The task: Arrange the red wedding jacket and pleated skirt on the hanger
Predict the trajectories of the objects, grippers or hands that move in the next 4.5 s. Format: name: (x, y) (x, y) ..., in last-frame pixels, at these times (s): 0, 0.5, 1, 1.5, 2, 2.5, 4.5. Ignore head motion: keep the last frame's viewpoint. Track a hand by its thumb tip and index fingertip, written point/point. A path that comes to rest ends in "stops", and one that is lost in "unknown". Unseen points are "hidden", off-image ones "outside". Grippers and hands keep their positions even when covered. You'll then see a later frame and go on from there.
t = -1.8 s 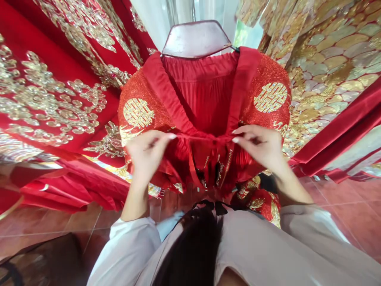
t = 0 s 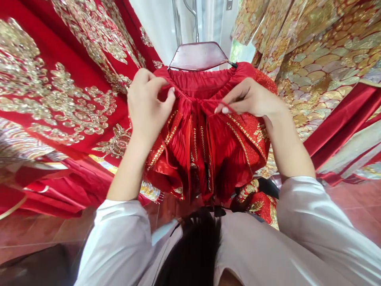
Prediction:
red pleated skirt: (202, 135) (203, 134) (204, 131) (204, 132) (202, 134) (204, 133) (224, 135)
red embroidered wedding jacket: (257, 203) (257, 203) (257, 203) (257, 203) (257, 203) (257, 203) (263, 209)
left hand: (173, 93)/(172, 93) (205, 96)/(198, 100) (196, 99)/(193, 102) (195, 93)/(190, 99) (184, 100)/(187, 97) (167, 75)/(159, 65) (246, 197)/(246, 194)

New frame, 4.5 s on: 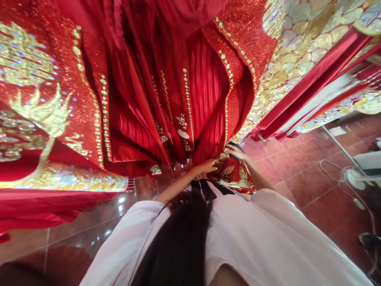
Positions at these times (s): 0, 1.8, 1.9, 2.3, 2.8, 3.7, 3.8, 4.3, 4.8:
red embroidered wedding jacket: (233, 171) (90, 197) hidden hidden hidden hidden hidden hidden hidden
left hand: (220, 165)/(220, 162) (51, 247)/(93, 173) outside unknown
right hand: (225, 151)/(226, 151) outside/(26, 57) unknown

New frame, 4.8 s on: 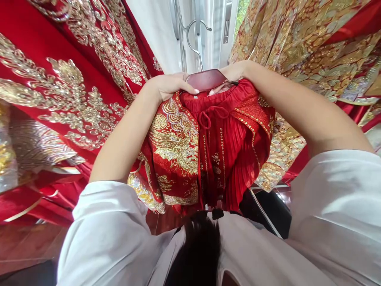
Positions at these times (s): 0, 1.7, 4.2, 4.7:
red embroidered wedding jacket: (170, 151) (174, 151) (202, 134) (202, 132)
left hand: (197, 95)/(203, 93) (233, 74)/(228, 77) (176, 74)/(163, 90) (175, 110)/(154, 99)

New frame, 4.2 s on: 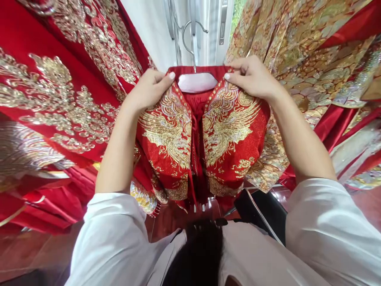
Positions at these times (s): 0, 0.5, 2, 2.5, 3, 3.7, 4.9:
red embroidered wedding jacket: (199, 135) (199, 133) (200, 129) (200, 128) (202, 128) (203, 132) (202, 135)
left hand: (172, 73)/(158, 90) (171, 110)/(149, 99) unknown
right hand: (227, 79)/(233, 81) (242, 102)/(249, 94) (198, 146)/(200, 150) (196, 153)/(195, 147) (222, 189)/(224, 188) (210, 192)/(212, 190) (208, 193)/(210, 187)

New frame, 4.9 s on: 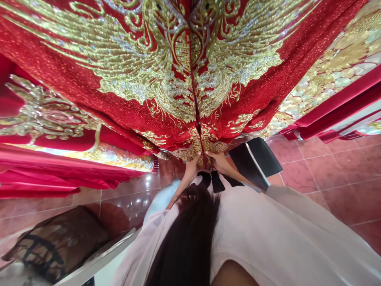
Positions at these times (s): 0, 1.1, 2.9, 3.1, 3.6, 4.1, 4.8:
red embroidered wedding jacket: (193, 75) (195, 77) (190, 61) (183, 50) (177, 43) (185, 54) (201, 48)
right hand: (205, 154)/(207, 146) (203, 147)/(204, 146) (199, 138)/(202, 142) (200, 110)/(204, 112) unknown

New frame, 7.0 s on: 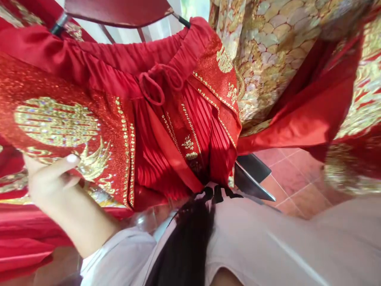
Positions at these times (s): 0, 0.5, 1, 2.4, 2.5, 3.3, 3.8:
red pleated skirt: (161, 123) (152, 112) (168, 115) (174, 123) (176, 123) (176, 128) (175, 127)
red embroidered wedding jacket: hidden (261, 182) (250, 200) stops
left hand: (77, 150)/(64, 123) (86, 146)/(43, 124) (161, 110)/(155, 109) (173, 120)/(166, 104) (175, 118)/(172, 103) (175, 139)/(181, 135) (169, 139)/(177, 136)

